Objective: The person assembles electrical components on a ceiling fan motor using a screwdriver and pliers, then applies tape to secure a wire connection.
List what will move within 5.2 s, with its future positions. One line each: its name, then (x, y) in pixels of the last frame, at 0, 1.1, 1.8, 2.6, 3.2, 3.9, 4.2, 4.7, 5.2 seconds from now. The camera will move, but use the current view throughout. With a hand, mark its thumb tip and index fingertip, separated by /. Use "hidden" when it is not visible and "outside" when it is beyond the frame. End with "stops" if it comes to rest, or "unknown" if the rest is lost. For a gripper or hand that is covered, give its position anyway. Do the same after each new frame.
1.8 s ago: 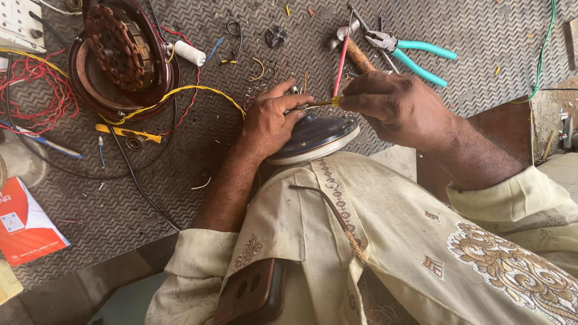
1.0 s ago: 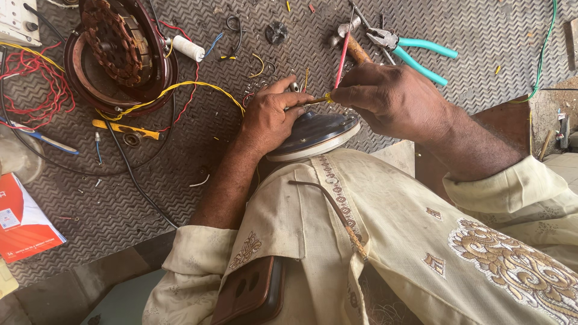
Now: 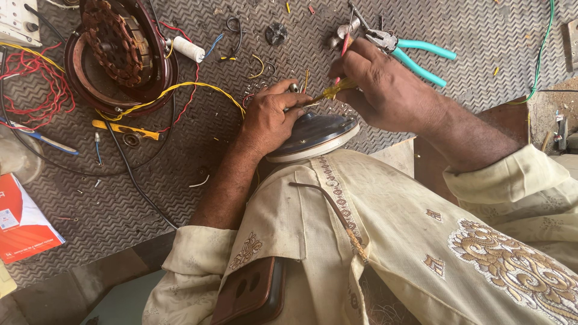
yellow tester screwdriver: (332, 90) (326, 95) (324, 95) (327, 90) (333, 93) (340, 106) (338, 105) (333, 105) (328, 104)
right hand: (338, 95)/(335, 74) (324, 100)/(322, 87) (341, 99)/(331, 97) (328, 94)/(321, 74) (337, 95)/(336, 87) (363, 118)/(348, 112) (363, 119)/(348, 113) (357, 121)/(338, 112) (333, 116)/(340, 100)

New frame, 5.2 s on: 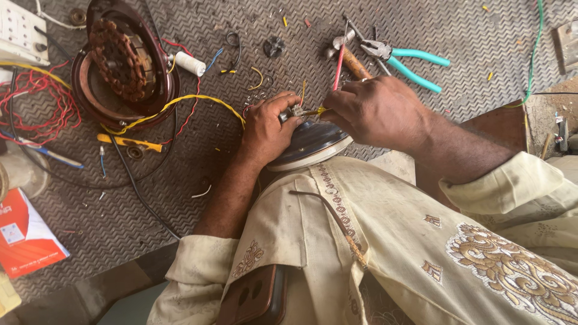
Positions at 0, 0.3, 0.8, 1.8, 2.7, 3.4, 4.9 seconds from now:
blue ceiling fan motor: (309, 144) (308, 141) (309, 143) (312, 143) (320, 144) stops
yellow tester screwdriver: (322, 111) (329, 106) (326, 105) (331, 104) (352, 103) (340, 104) (347, 102)
left hand: (299, 120)/(298, 99) (300, 119)/(298, 98) (301, 120)/(299, 99) (303, 119)/(300, 98) (314, 117)/(314, 96) (311, 119)/(310, 97) (309, 119)/(308, 97)
right hand: (327, 122)/(334, 107) (338, 120)/(336, 100) (332, 120)/(335, 103) (331, 112)/(343, 101) (350, 116)/(353, 97) (340, 108)/(347, 94) (343, 114)/(337, 75)

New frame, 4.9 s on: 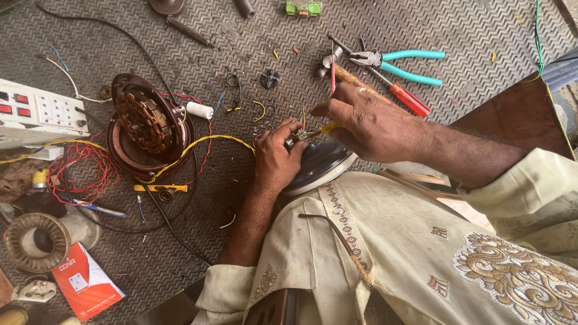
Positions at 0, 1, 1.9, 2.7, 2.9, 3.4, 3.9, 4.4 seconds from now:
blue ceiling fan motor: (318, 165) (307, 172) (318, 163) (317, 165) (318, 165) (316, 166) stops
yellow tester screwdriver: (329, 128) (334, 135) (559, 23) (332, 132) (328, 132) (321, 133) (317, 136) (312, 136)
left hand: (304, 144)/(299, 125) (301, 147)/(297, 126) (300, 144)/(299, 126) (300, 145)/(295, 130) (299, 146)/(303, 130) (298, 147)/(304, 136) (298, 148)/(304, 138) (298, 149)/(299, 130)
right hand: (327, 140)/(315, 106) (337, 144)/(329, 122) (575, 52)/(568, 49) (348, 141)/(336, 130) (344, 140)/(330, 128) (335, 141)/(323, 128) (330, 142)/(317, 132) (313, 143)/(299, 118)

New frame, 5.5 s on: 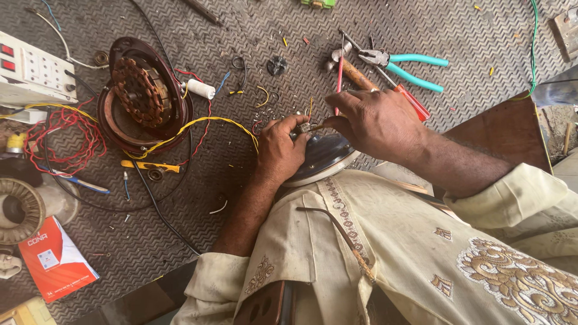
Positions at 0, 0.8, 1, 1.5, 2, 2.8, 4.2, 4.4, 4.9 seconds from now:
yellow tester screwdriver: (328, 125) (339, 116) (356, 105) (371, 84) (368, 92) (347, 117) (337, 119) (334, 118) (331, 114)
left hand: (307, 137)/(306, 119) (307, 137)/(306, 121) (308, 136)/(306, 119) (296, 135)/(297, 122) (298, 134)/(299, 121) (311, 132)/(307, 116) stops
right hand: (331, 130)/(333, 100) (344, 118)/(346, 104) (361, 115)/(366, 97) (391, 87)/(388, 90) (386, 97)/(387, 92) (356, 128)/(352, 115) (347, 131)/(343, 117) (337, 123)/(333, 113) (338, 124)/(330, 110)

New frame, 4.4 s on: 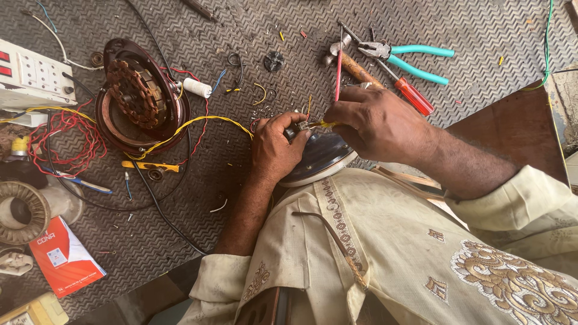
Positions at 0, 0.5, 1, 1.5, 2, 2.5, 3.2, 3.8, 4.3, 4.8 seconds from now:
right hand: (331, 129)/(327, 119) (332, 131)/(323, 117) (334, 128)/(334, 106) (336, 134)/(335, 118) (335, 132)/(330, 113) (336, 136)/(337, 114) (327, 133)/(323, 121) (333, 132)/(330, 113) (333, 132)/(339, 117) (332, 127)/(331, 117)

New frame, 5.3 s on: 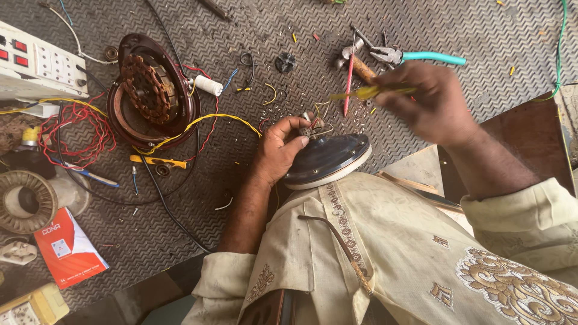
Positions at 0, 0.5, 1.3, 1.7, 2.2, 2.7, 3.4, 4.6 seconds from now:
blue ceiling fan motor: (327, 158) (328, 157) (335, 156) (329, 163) (321, 161) (326, 158) (335, 149) (286, 123)
yellow tester screwdriver: (366, 92) (379, 94) (365, 60) (346, 71) (346, 127) stops
left hand: (307, 140)/(310, 125) (303, 142)/(305, 127) (317, 113)/(310, 100) (329, 111)/(328, 107) (328, 135)/(323, 124) (333, 147)/(335, 133) (335, 141)/(325, 99) (296, 121)/(272, 97)
right hand: (376, 104)/(372, 95) (395, 103)/(395, 95) (368, 74)/(373, 64) (352, 89)/(352, 69) (379, 118)/(379, 111) (371, 125)/(373, 117) (360, 137)/(358, 131) (350, 149)/(346, 141)

